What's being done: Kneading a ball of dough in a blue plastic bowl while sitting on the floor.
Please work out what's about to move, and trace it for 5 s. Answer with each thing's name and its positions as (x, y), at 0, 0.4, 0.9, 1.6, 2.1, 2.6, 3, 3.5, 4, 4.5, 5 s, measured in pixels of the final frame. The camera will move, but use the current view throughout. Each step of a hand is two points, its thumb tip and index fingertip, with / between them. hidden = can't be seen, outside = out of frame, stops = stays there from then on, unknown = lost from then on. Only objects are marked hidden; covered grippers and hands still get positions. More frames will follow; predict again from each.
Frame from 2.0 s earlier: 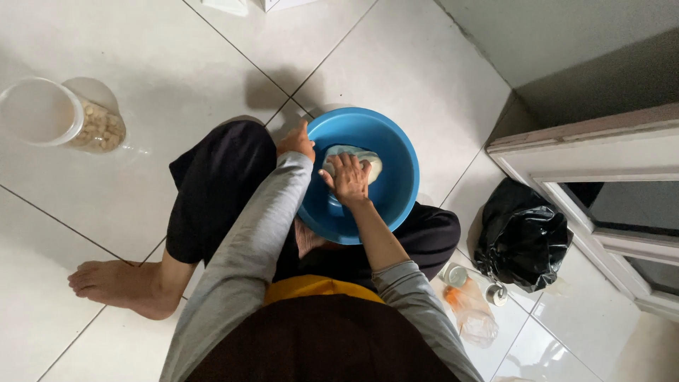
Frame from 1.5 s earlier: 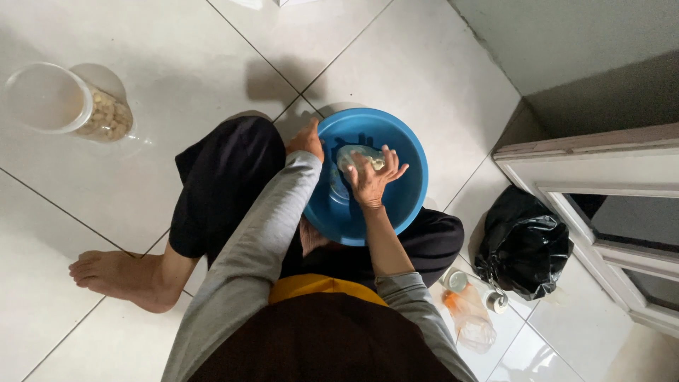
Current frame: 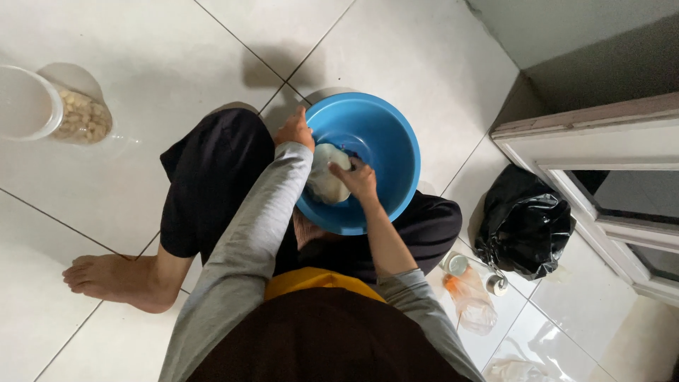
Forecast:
ball of white dough: (329, 173) (324, 181) (354, 160) (336, 151) (341, 158) (333, 171) (342, 186) (351, 183) (366, 176) (356, 159) (349, 168)
right hand: (329, 167)/(345, 164) (323, 188)/(338, 175) (346, 169)/(385, 134) (330, 154)/(326, 136) (379, 122)/(371, 118) (324, 168)/(328, 164) (333, 199)/(339, 176) (323, 186)/(323, 180) (371, 171)/(371, 158) (350, 131)/(355, 132) (340, 144)/(352, 139)

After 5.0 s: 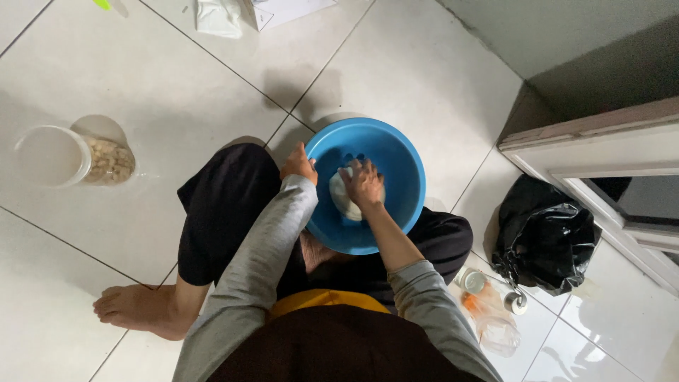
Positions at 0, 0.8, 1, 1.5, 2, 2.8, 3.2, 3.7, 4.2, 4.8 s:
ball of white dough: (350, 193) (366, 219) (374, 221) (365, 190) (345, 191) (341, 187) (342, 184) (341, 185) (338, 187) (349, 207)
right hand: (339, 171)/(352, 165) (378, 219)/(386, 211) (393, 222)/(404, 212) (395, 206)/(402, 195) (365, 199)/(370, 188) (348, 204)/(359, 192) (338, 193)/(347, 186) (351, 202)/(359, 195) (319, 157)/(333, 166) (332, 228)/(344, 211)

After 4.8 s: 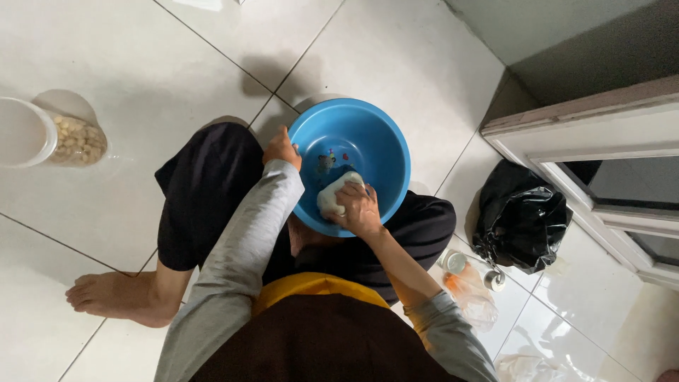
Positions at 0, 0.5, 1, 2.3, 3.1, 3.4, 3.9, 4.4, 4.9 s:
ball of white dough: (341, 196) (359, 182) (341, 158) (363, 173) (341, 173) (352, 195) (368, 176) (349, 160) (343, 193)
blue plastic bowl: (346, 167) (349, 167) (351, 168) (357, 172) (358, 171) stops
left hand: (294, 144)/(282, 129) (295, 146)/(285, 128) (296, 146)/(285, 128) (306, 147)/(296, 134) (308, 146)/(297, 133) (310, 145)/(300, 130) (310, 147)/(302, 135) (310, 147)/(299, 129) (310, 147)/(299, 129)
right hand: (324, 217)/(336, 200) (371, 176)/(374, 157) (340, 132)/(351, 127) (378, 157)/(382, 149) (308, 182)/(309, 168) (334, 220)/(337, 204) (381, 164)/(383, 154) (331, 135)/(347, 127) (325, 215)/(326, 206)

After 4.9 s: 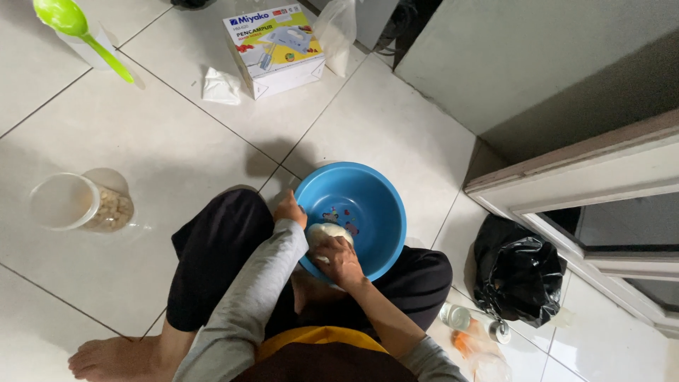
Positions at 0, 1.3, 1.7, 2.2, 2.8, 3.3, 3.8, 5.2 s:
ball of white dough: (329, 242) (326, 234) (330, 237) (334, 241) (361, 206) (335, 221) (322, 229) (328, 254)
left hand: (299, 205)/(289, 191) (298, 206)/(291, 197) (299, 206)/(291, 195) (296, 205)/(288, 193) (292, 204)/(283, 188) (306, 186)/(290, 174) (302, 191)/(290, 184) (295, 201)/(287, 185)
right hand: (313, 263)/(314, 255) (316, 240)/(324, 231) (318, 222)/(321, 205) (327, 248)/(336, 228) (379, 208)/(385, 205) (355, 214)/(349, 204) (311, 206)/(320, 208) (326, 256)/(339, 245)

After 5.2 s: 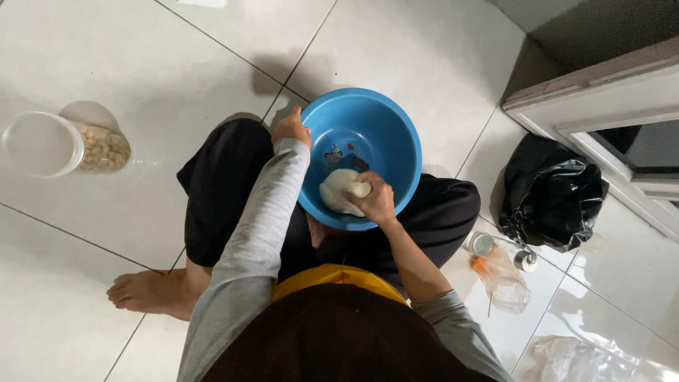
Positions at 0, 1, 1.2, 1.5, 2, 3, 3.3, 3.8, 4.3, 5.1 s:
ball of white dough: (345, 191) (351, 152) (342, 166) (343, 184) (345, 160) (364, 177) (362, 120) (338, 146) (330, 182) (338, 161)
right hand: (343, 194)/(357, 181) (363, 109)/(365, 131) (337, 141)/(349, 158) (328, 193)/(330, 157) (321, 129)/(345, 129) (376, 166)/(389, 158) (348, 141)/(361, 117) (367, 129)/(363, 130) (311, 171)/(328, 175) (314, 137)/(327, 135)

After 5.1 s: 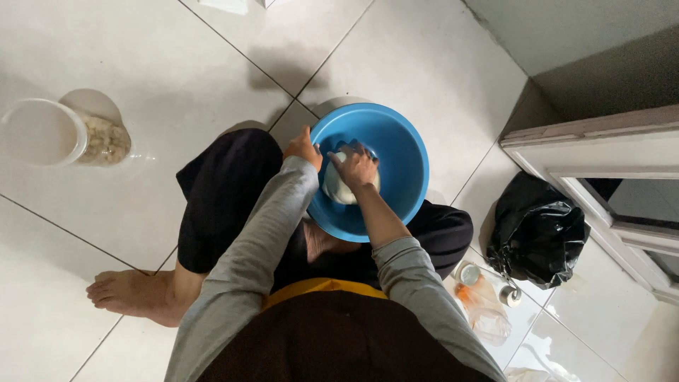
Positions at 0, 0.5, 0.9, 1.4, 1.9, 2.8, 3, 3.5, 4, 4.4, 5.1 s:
ball of white dough: (348, 178) (356, 212) (388, 157) (370, 165) (363, 158) (345, 202) (342, 206) (348, 188) (351, 186) (350, 213) (370, 161)
right hand: (327, 153)/(339, 151) (349, 203)/(360, 202) (402, 160)/(400, 155) (360, 197)/(352, 188) (385, 133)/(379, 126) (334, 194)/(344, 180) (321, 216)/(328, 194) (327, 172)/(338, 166) (333, 156)/(346, 159) (332, 204)/(346, 200) (344, 186)/(355, 162)

